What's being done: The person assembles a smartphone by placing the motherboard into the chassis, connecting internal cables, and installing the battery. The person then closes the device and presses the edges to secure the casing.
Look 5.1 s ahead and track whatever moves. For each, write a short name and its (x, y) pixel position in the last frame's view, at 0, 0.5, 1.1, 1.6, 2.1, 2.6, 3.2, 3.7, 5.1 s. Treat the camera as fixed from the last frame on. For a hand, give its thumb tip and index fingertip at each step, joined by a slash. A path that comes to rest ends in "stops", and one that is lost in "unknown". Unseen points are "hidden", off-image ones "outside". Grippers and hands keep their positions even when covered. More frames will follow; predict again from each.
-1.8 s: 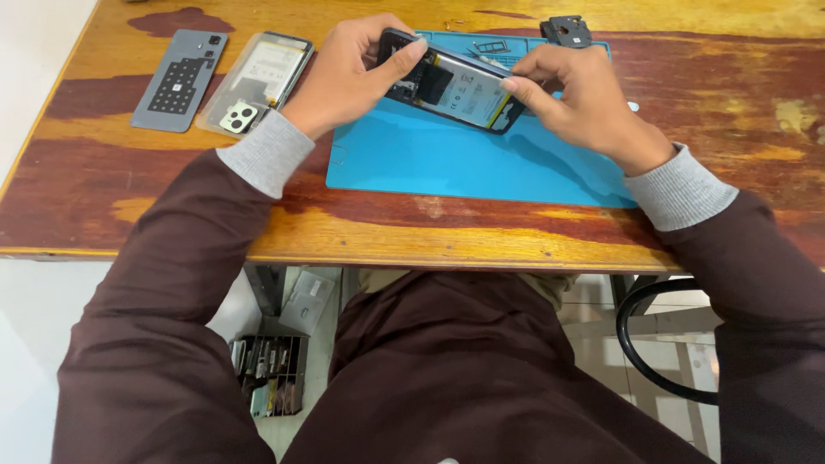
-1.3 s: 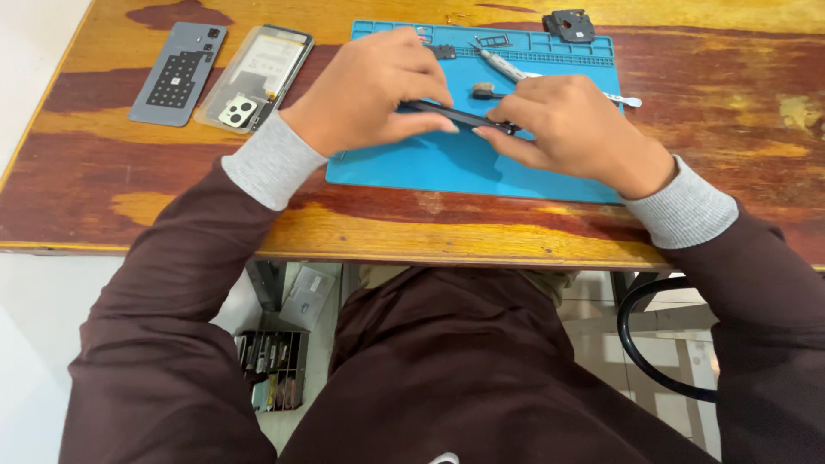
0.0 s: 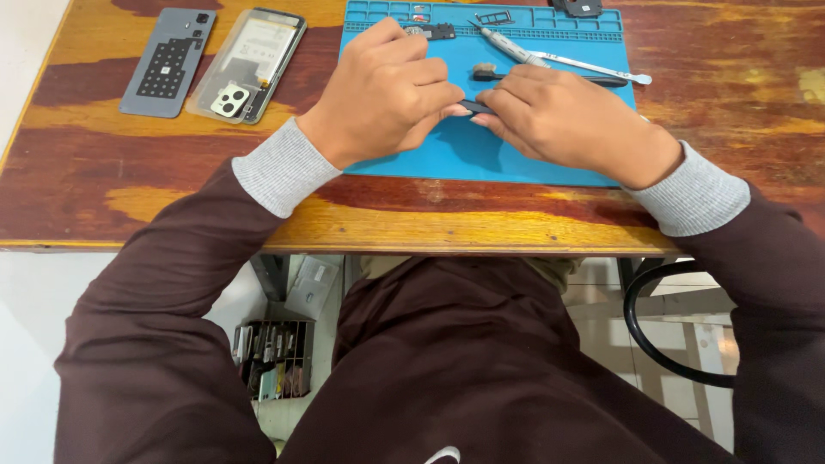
open smartphone with exposed battery: (462, 104) (451, 81) (428, 89) (441, 85) (457, 72) (453, 91) (452, 92) (429, 61) (419, 61)
left hand: (450, 110)/(436, 102) (457, 98)/(453, 67) (470, 100)/(472, 88) (424, 98)/(411, 54) (471, 89)/(458, 20) (472, 100)/(486, 16) (473, 98)/(480, 16) (416, 26)/(432, 42) (420, 31)/(433, 11)
right hand: (480, 126)/(492, 102) (491, 111)/(500, 91) (482, 115)/(501, 112) (470, 130)/(479, 90) (493, 52)/(491, 60) (507, 27)/(486, 51) (503, 27)/(493, 55) (435, 133)/(440, 153) (438, 112)/(474, 130)

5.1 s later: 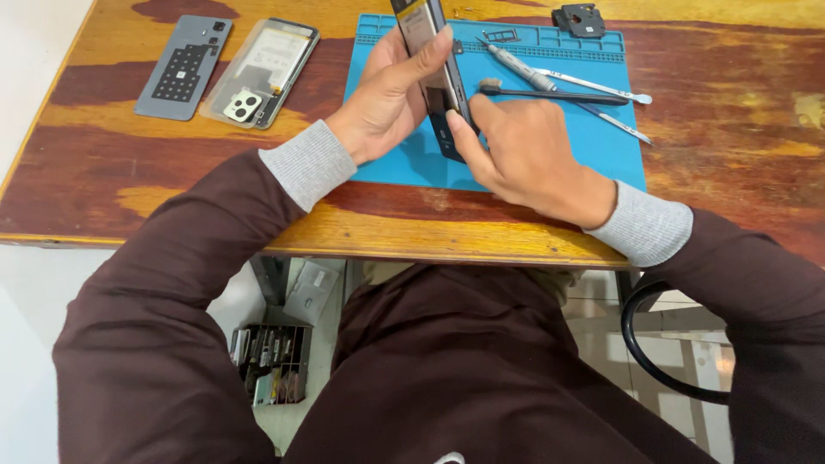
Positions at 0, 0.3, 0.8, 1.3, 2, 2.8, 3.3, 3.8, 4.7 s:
open smartphone with exposed battery: (434, 71) (441, 77) (456, 92) (463, 100) (462, 102) (415, 74) (410, 87) (416, 80) (426, 91)
left hand: (437, 43)/(449, 24) (445, 46)/(454, 30) (458, 73)/(464, 55) (449, 50)/(472, 52) (435, 38)/(462, 73) outside/(411, 47) (363, 6)/(411, 56) (369, 2)/(412, 51) (391, 5)/(410, 58)
right hand: (451, 121)/(486, 140) (455, 123)/(486, 145) (465, 114)/(489, 115) (480, 72)/(514, 91) (453, 83)/(470, 86) (421, 141)/(456, 148) (420, 134)/(446, 123) (421, 128)/(447, 124) (421, 107)/(444, 105)

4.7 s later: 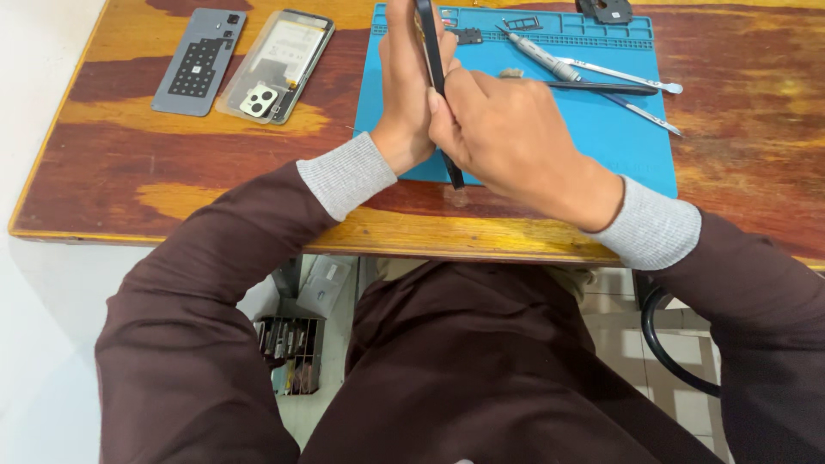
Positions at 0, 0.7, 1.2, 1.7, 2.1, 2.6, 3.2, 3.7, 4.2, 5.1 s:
open smartphone with exposed battery: (438, 85) (424, 64) (416, 73) (414, 68) (431, 52) (479, 10) (486, 4) (492, 10) (455, 38) (480, 46)
left hand: outside/(421, 49) outside/(404, 38) outside/(399, 28) outside/(401, 23) outside/(409, 11) outside/(414, 2) outside/(407, 27) outside/(400, 7) outside/(367, 9) (410, 7)/(423, 28)
right hand: (433, 103)/(457, 100) (430, 149)/(466, 155) (430, 160)/(470, 165) (427, 165)/(472, 164) (450, 121)/(461, 135) outside/(553, 37) outside/(576, 43) (517, 47)/(532, 46) (527, 5)/(498, 70) outside/(526, 20)

